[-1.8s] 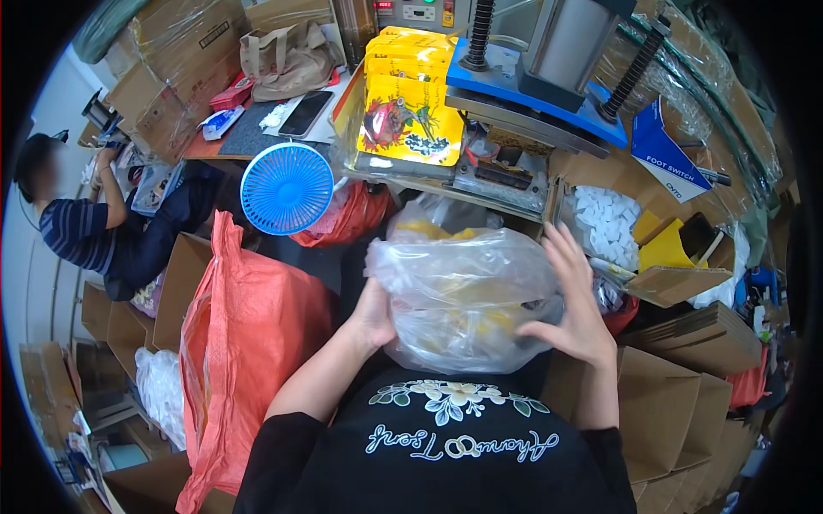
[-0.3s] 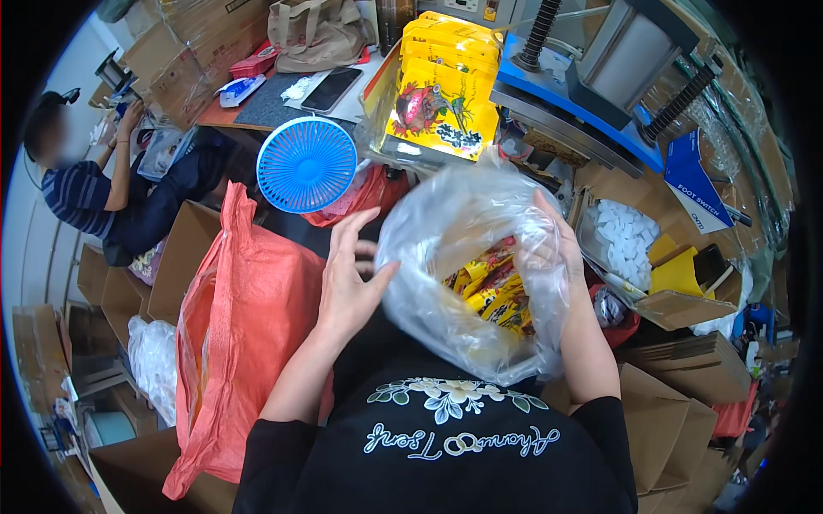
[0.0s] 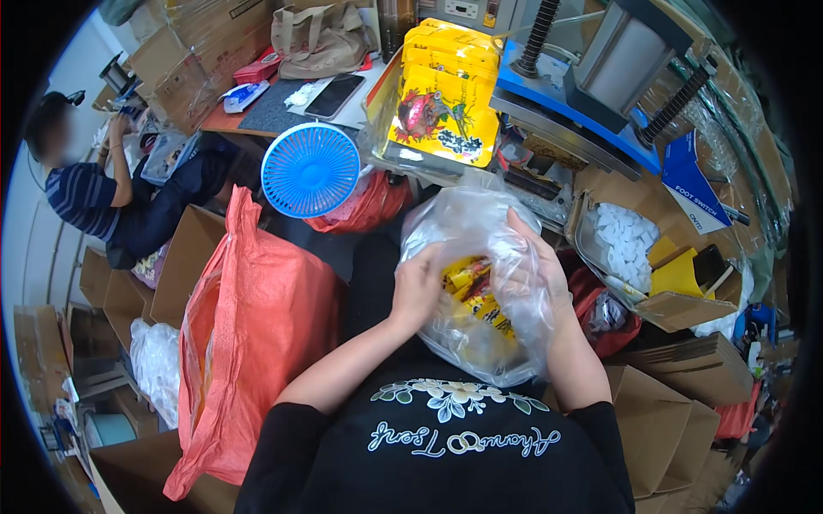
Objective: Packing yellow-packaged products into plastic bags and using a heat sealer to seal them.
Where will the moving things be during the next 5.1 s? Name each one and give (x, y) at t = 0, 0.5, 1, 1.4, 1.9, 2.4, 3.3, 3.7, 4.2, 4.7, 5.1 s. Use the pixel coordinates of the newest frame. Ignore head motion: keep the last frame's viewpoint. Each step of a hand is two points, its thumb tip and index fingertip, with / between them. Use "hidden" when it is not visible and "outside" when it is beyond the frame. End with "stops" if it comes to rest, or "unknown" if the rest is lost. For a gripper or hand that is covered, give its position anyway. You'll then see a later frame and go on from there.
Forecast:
clear plastic bag of yellow pouches: (478, 285) (494, 289) (500, 294) (497, 290) (497, 303) (490, 311) (437, 282) (424, 258) (424, 129) (284, 51) (345, 66)
left hand: (447, 259)/(448, 240) (460, 243)/(479, 252) (457, 282)/(469, 262) (463, 247)/(476, 254) (450, 265)/(452, 269) (423, 272)/(428, 281) (398, 276)/(413, 279) (429, 248)/(451, 251) (366, 132)/(397, 128) (260, 45)/(268, 49) (340, 54)/(335, 51)
right hand: (520, 210)/(516, 236) (526, 233)/(517, 223) (552, 217)/(536, 224) (551, 227)/(524, 219) (572, 302)/(562, 294) (558, 316)/(559, 304) (500, 293)/(489, 274) (492, 258)/(474, 242) (486, 134)/(465, 128) (439, 205)/(426, 205) (406, 216)/(395, 222)

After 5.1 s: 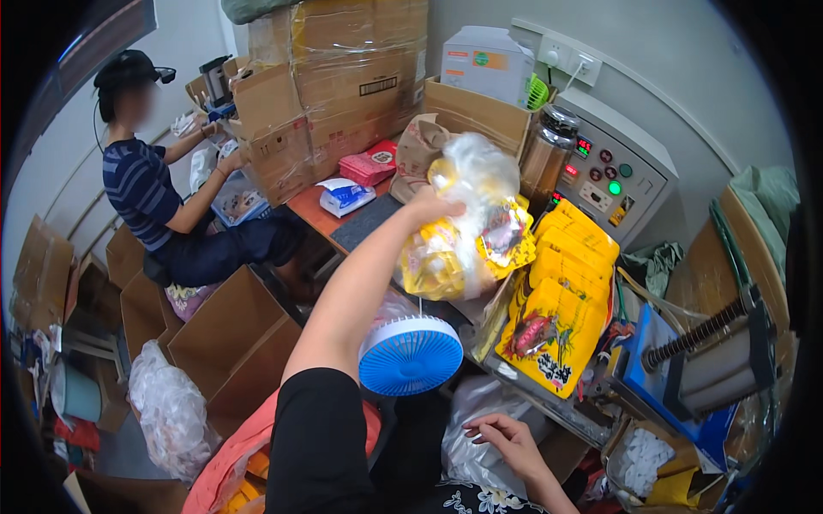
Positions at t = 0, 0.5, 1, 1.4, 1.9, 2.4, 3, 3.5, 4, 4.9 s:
clear plastic bag of yellow pouches: (465, 221) (434, 200) (421, 200) (427, 198) (437, 189) (433, 195) (443, 199) (431, 205) stops
left hand: (466, 205)/(458, 193) (418, 183)/(410, 169) (415, 186)/(382, 157) (405, 236)/(375, 198) (414, 217)/(391, 170) (409, 233)/(381, 187) (414, 232)/(372, 204) (538, 341)/(538, 324) (439, 422)/(438, 422) (429, 418)/(427, 418)
right hand: (484, 426)/(470, 424) (477, 424)/(466, 420) (474, 430)/(462, 426) (471, 438)/(459, 434) (476, 442)/(465, 437) (483, 462)/(471, 458) (490, 474)/(479, 470) (503, 491)/(496, 485) (532, 490)/(533, 486) (495, 480)/(498, 472)

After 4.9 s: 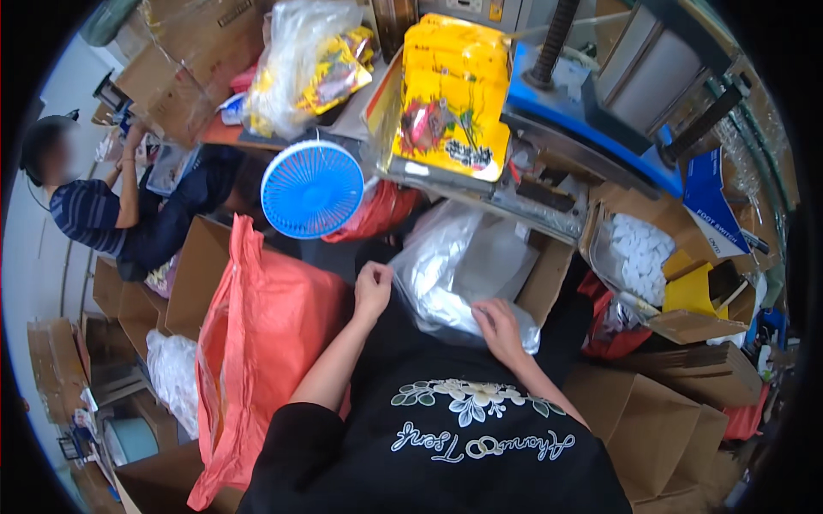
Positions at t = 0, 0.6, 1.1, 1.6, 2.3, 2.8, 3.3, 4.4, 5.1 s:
empty clear plastic bag: (463, 272) (492, 285) (502, 287) (494, 289) (468, 296) (474, 282) (483, 289) (501, 292) (489, 295)
left hand: (389, 271)/(388, 273) (489, 355)/(494, 315) (489, 345)/(503, 338) (483, 320)/(483, 300) (370, 310)/(391, 306) (388, 269)/(395, 259) (430, 226)/(419, 212) (461, 198)/(444, 192) (470, 220)/(466, 205)
right hand: (475, 315)/(476, 307) (601, 311)/(598, 304) (563, 353)/(582, 335) (597, 322)/(599, 312) (517, 385)/(520, 371) (545, 338)/(551, 330) (571, 280)/(579, 279) (580, 271)/(579, 271) (488, 323)/(481, 304)

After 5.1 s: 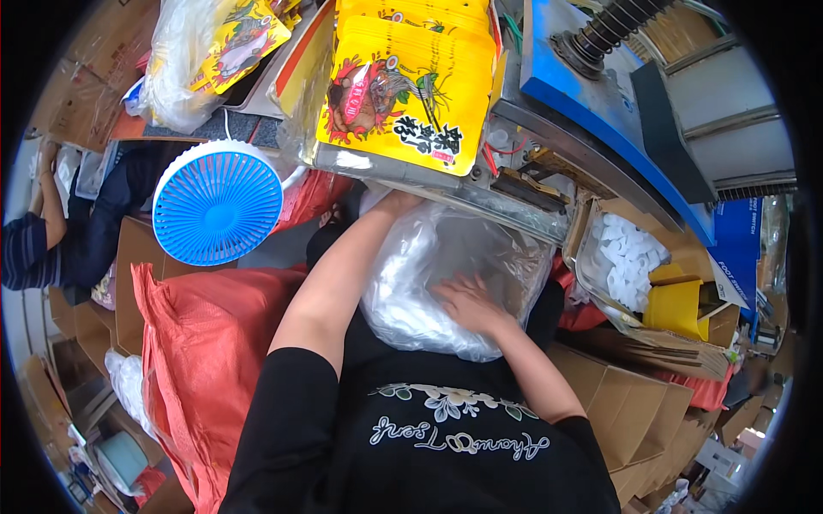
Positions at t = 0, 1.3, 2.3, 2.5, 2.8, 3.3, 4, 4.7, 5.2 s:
empty clear plastic bag: (450, 280) (475, 316) stops
yellow printed pouch: (401, 103) (412, 116) (508, 267) (505, 295) (524, 266) (522, 253) (522, 253) hidden hidden
yellow printed pouch: hidden hidden (409, 102) (409, 102) (409, 102) (409, 102) (492, 267) (509, 273) (514, 240)
white plastic spout: hidden hidden (572, 258) (529, 264) (530, 183) hidden hidden hidden hidden
white plastic spout: hidden hidden hidden hidden hidden (597, 258) (545, 270) (544, 259) hidden
left hand: (425, 187)/(420, 168) (413, 183)/(411, 123) (465, 263)/(462, 258) (472, 277)/(468, 276) (498, 230)/(491, 235) (498, 188)/(485, 192) (460, 265)/(457, 257) (496, 273)/(490, 270) (510, 204)/(510, 217)
right hand: (449, 311)/(440, 288) (500, 305)/(498, 288) (574, 268)/(586, 251) (527, 272)/(535, 253) (581, 240)/(600, 216) (596, 270)/(602, 256) (551, 284)/(548, 259) (545, 274)/(538, 251) (595, 238)/(606, 219)

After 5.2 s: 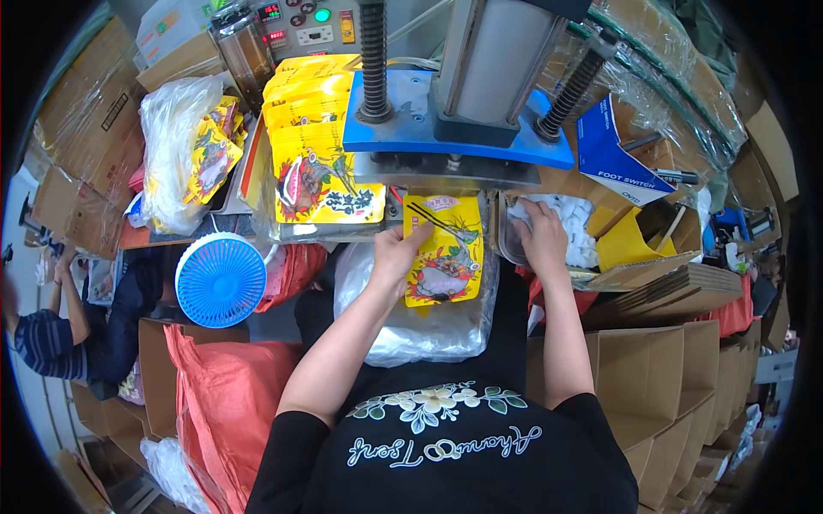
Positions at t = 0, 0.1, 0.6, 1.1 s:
yellow printed pouch: (329, 181) (329, 181) (376, 240) (438, 258)
white plastic spout: (517, 212) (516, 212) (499, 228) (444, 206)
left hand: (430, 222)/(436, 232) (424, 223)/(424, 232) (369, 258)/(370, 252) (430, 248)/(427, 254)
right hand: (522, 221)/(524, 202) (516, 220)/(518, 202) (501, 236)/(504, 218) (489, 228)/(496, 205)

